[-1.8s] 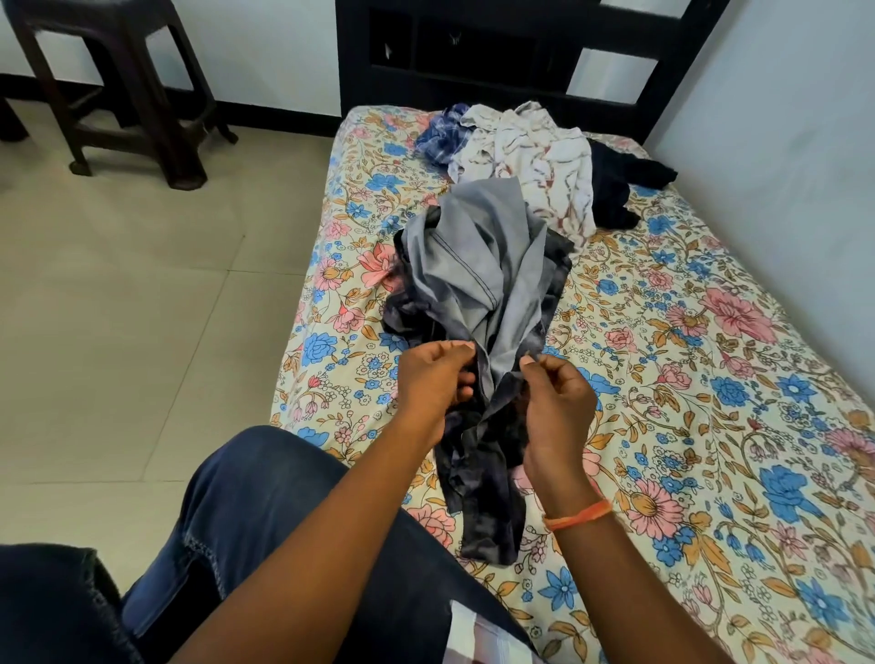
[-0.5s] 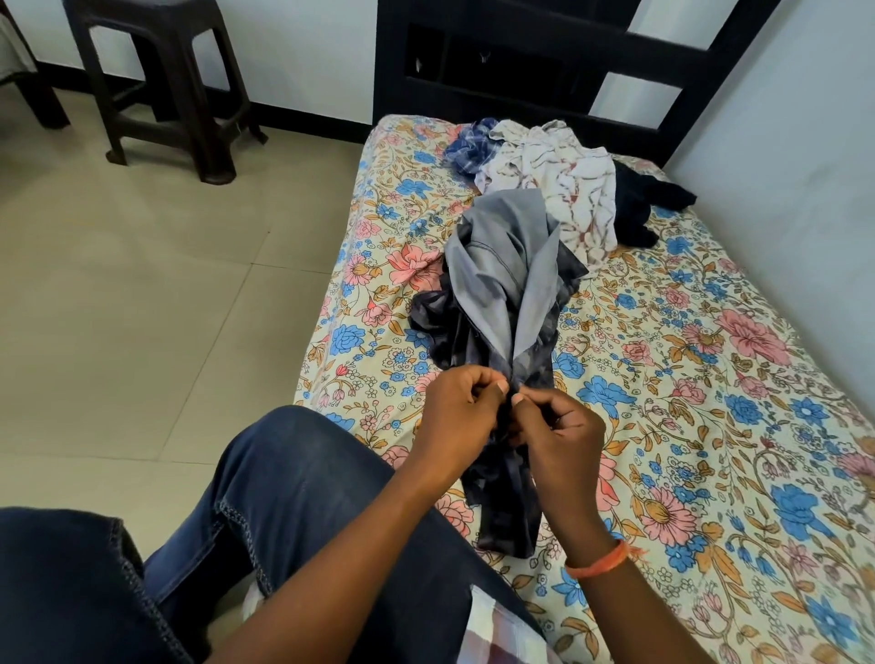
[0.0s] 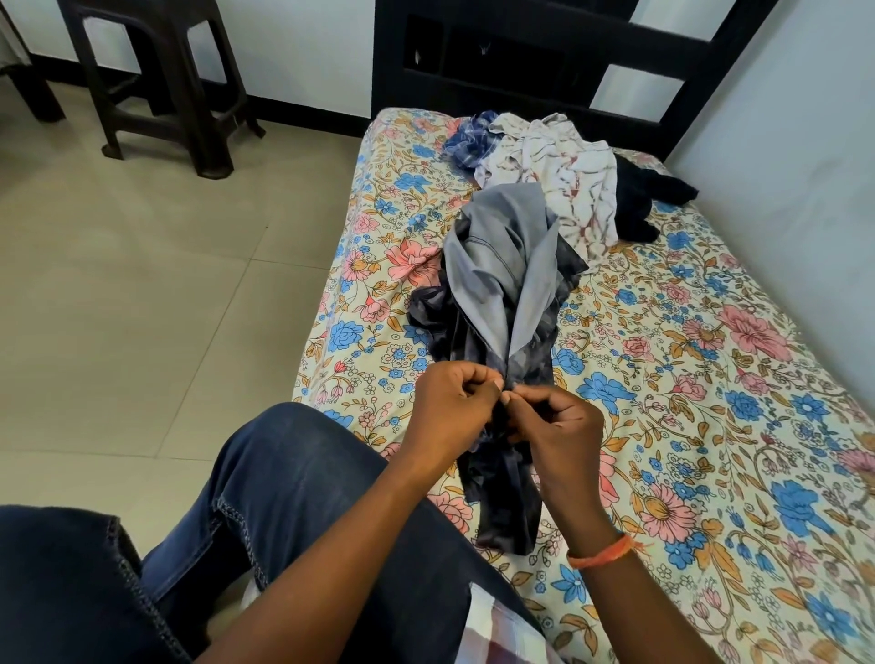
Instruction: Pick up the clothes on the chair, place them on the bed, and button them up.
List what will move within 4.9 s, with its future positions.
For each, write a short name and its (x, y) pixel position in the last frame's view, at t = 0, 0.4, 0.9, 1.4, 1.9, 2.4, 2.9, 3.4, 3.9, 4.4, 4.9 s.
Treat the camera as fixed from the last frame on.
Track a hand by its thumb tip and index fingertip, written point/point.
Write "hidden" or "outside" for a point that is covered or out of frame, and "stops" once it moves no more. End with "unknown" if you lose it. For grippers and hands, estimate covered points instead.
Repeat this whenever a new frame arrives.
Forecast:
left hand: (495, 378)/(504, 384) (516, 387)/(507, 391) (498, 379)/(510, 380) (493, 386)/(496, 384) (495, 394)/(500, 389) (495, 394)/(499, 394) (496, 397)/(501, 394) (501, 387)/(501, 391) (492, 392)/(507, 405) (487, 388)/(493, 411) (501, 382)/(509, 391)

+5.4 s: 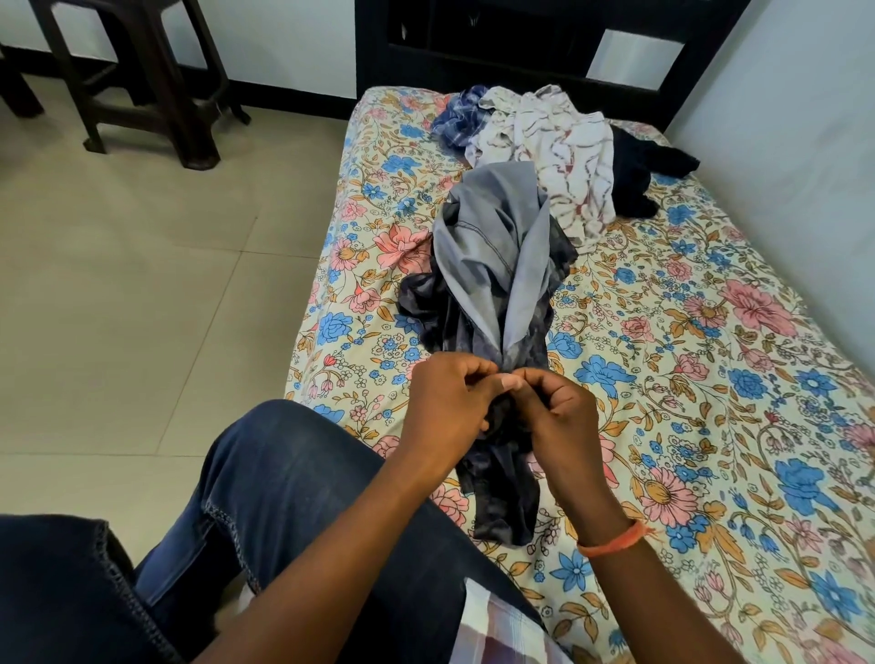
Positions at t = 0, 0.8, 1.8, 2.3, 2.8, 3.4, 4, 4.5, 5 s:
black and grey patterned shirt: (496, 333) (495, 333) (502, 332) (503, 334) (504, 332) (509, 294) (495, 323) (497, 326) (492, 318)
left hand: (515, 371)/(504, 387) (490, 370)/(502, 384) (500, 396)/(505, 400) (468, 338)/(485, 328) (496, 312)/(504, 317) (502, 290)/(507, 316) (479, 323)/(490, 337) (486, 332)/(494, 344) (486, 328)/(492, 335)
right hand: (512, 379)/(501, 380) (505, 381)/(506, 374) (529, 366)/(521, 369) (538, 315)/(538, 316) (528, 319)/(530, 316) (524, 304)/(528, 297) (497, 348)/(504, 332) (506, 347)/(503, 336) (486, 338)/(492, 336)

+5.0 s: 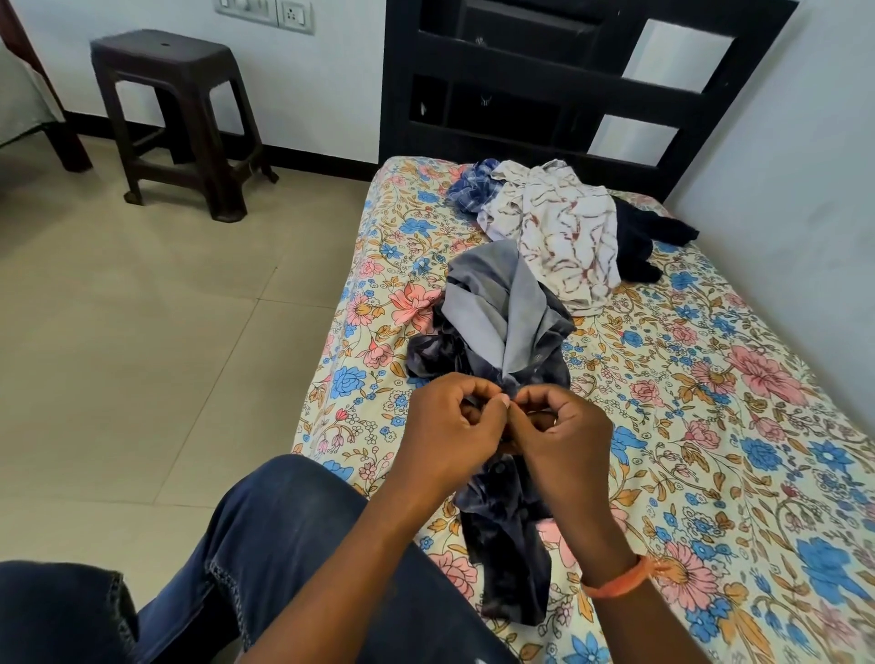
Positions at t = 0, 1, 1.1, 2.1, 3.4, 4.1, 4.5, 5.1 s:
black and grey patterned shirt: (506, 383) (498, 392) (498, 392) (499, 396) (510, 404) (520, 414) (512, 409) (494, 421)
left hand: (501, 393)/(506, 400) (492, 407)/(501, 409) (495, 410)/(500, 411) (485, 406)/(496, 413) (474, 374)/(492, 387) (525, 371)/(522, 355) (508, 403)/(506, 408) (484, 402)/(494, 411)
right hand: (500, 403)/(506, 400) (499, 411)/(501, 410) (497, 409)/(502, 410) (500, 422)/(500, 417) (542, 385)/(548, 381) (541, 367)/(540, 364) (522, 401)/(521, 397) (509, 405)/(509, 405)

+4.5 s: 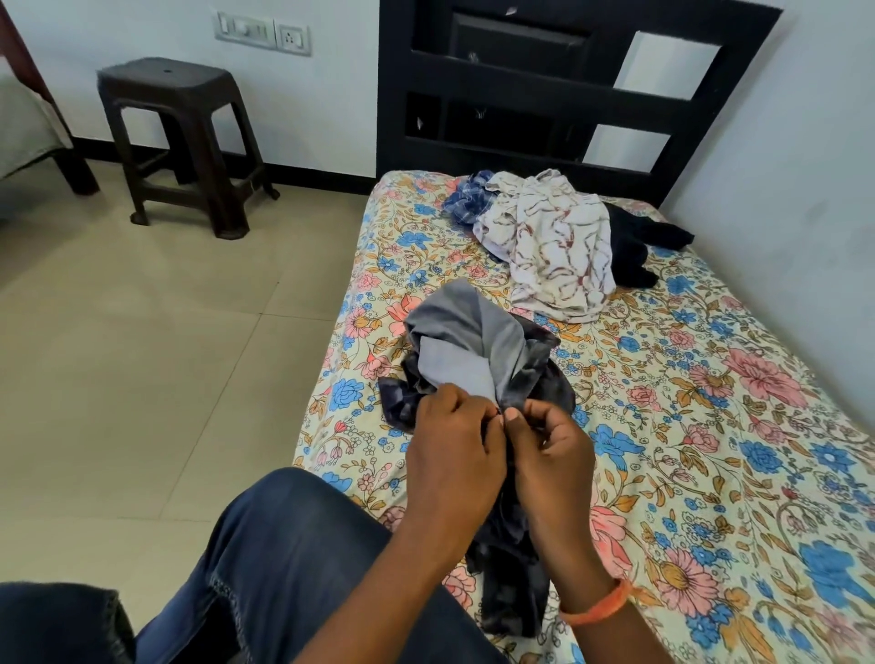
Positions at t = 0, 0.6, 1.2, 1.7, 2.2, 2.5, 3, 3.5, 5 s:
black and grey patterned shirt: (503, 418) (485, 430) (485, 427) (483, 429) (480, 446) (479, 447) (484, 445) (482, 443) (490, 398)
left hand: (499, 412)/(497, 417) (475, 411)/(485, 420) (478, 416)/(490, 424) (473, 420)/(486, 426) (478, 419)/(485, 425) (465, 414)/(474, 438) (477, 415)/(489, 421) (470, 410)/(480, 431) (372, 301)/(365, 311)
right hand: (513, 410)/(512, 405) (500, 414)/(500, 414) (494, 426)/(493, 418) (486, 436)/(489, 426) (481, 436)/(479, 426) (477, 425)/(486, 417) (483, 425)/(489, 420) (483, 425)/(478, 420) (542, 296)/(565, 308)

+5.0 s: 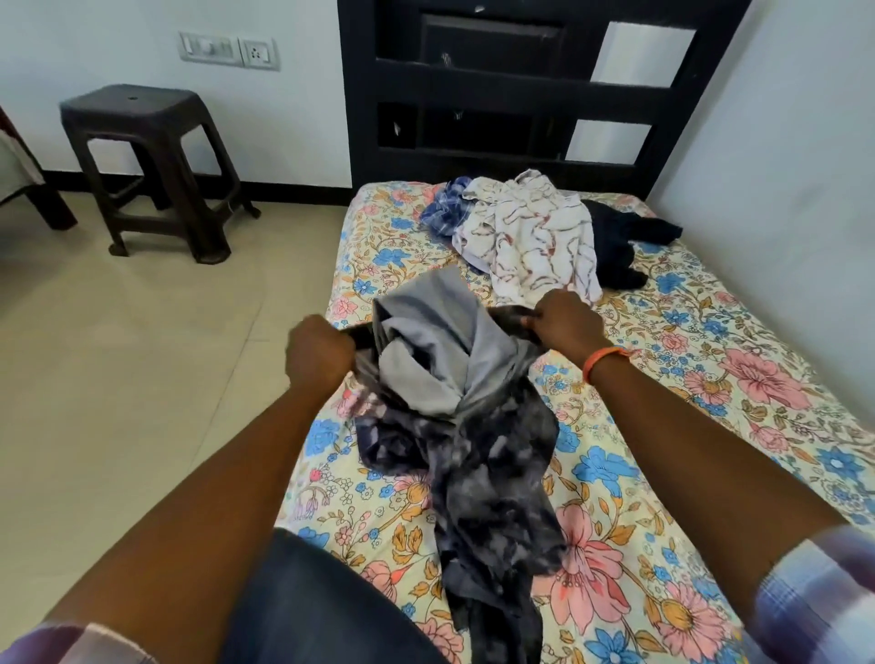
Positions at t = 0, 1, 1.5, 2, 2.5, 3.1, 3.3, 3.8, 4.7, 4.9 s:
black and grey patterned shirt: (472, 431) (479, 399) (465, 419) (459, 439) (460, 470) (454, 458) (442, 461) (417, 469) (420, 482) (424, 482)
left hand: (339, 337)/(332, 349) (382, 241)/(353, 248) (443, 383)/(430, 410) (445, 449)/(431, 459) (429, 463)/(440, 466) (423, 410)/(426, 408) (421, 402)/(428, 410) (405, 411)/(413, 426) (402, 421)/(415, 434) (408, 427)/(423, 437)
right hand: (520, 316)/(546, 328) (558, 215)/(561, 229) (462, 335)/(485, 363) (463, 416)/(459, 403) (469, 442)/(479, 417) (471, 382)/(468, 389) (447, 399)/(447, 402) (418, 428)/(422, 426) (426, 440)/(415, 429) (427, 439)/(427, 433)

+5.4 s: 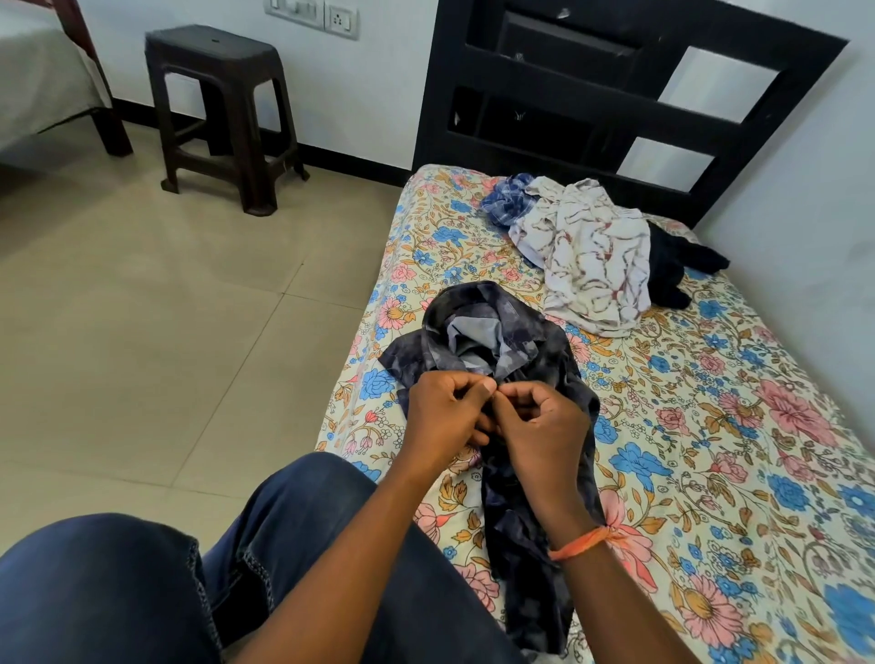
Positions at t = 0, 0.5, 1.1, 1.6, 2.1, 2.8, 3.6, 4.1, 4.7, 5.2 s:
black and grey patterned shirt: (495, 438) (499, 436) (496, 439) (501, 439) (519, 427) (544, 418) (559, 401) stops
left hand: (487, 379)/(497, 388) (490, 379)/(501, 386) (480, 376)/(489, 395) (483, 386)/(483, 411) (447, 395)/(414, 381) (360, 365)/(364, 362) (397, 437)/(407, 427) (415, 437)/(402, 442) (411, 422)/(432, 422) (427, 428)/(441, 415)
right hand: (494, 389)/(497, 391) (503, 392)/(505, 387) (495, 392)/(498, 388) (501, 390)/(499, 395) (577, 385)/(574, 380) (607, 343)/(606, 351) (465, 431)/(450, 390) (486, 439)/(480, 459) (473, 449)/(465, 437) (445, 443)/(449, 419)

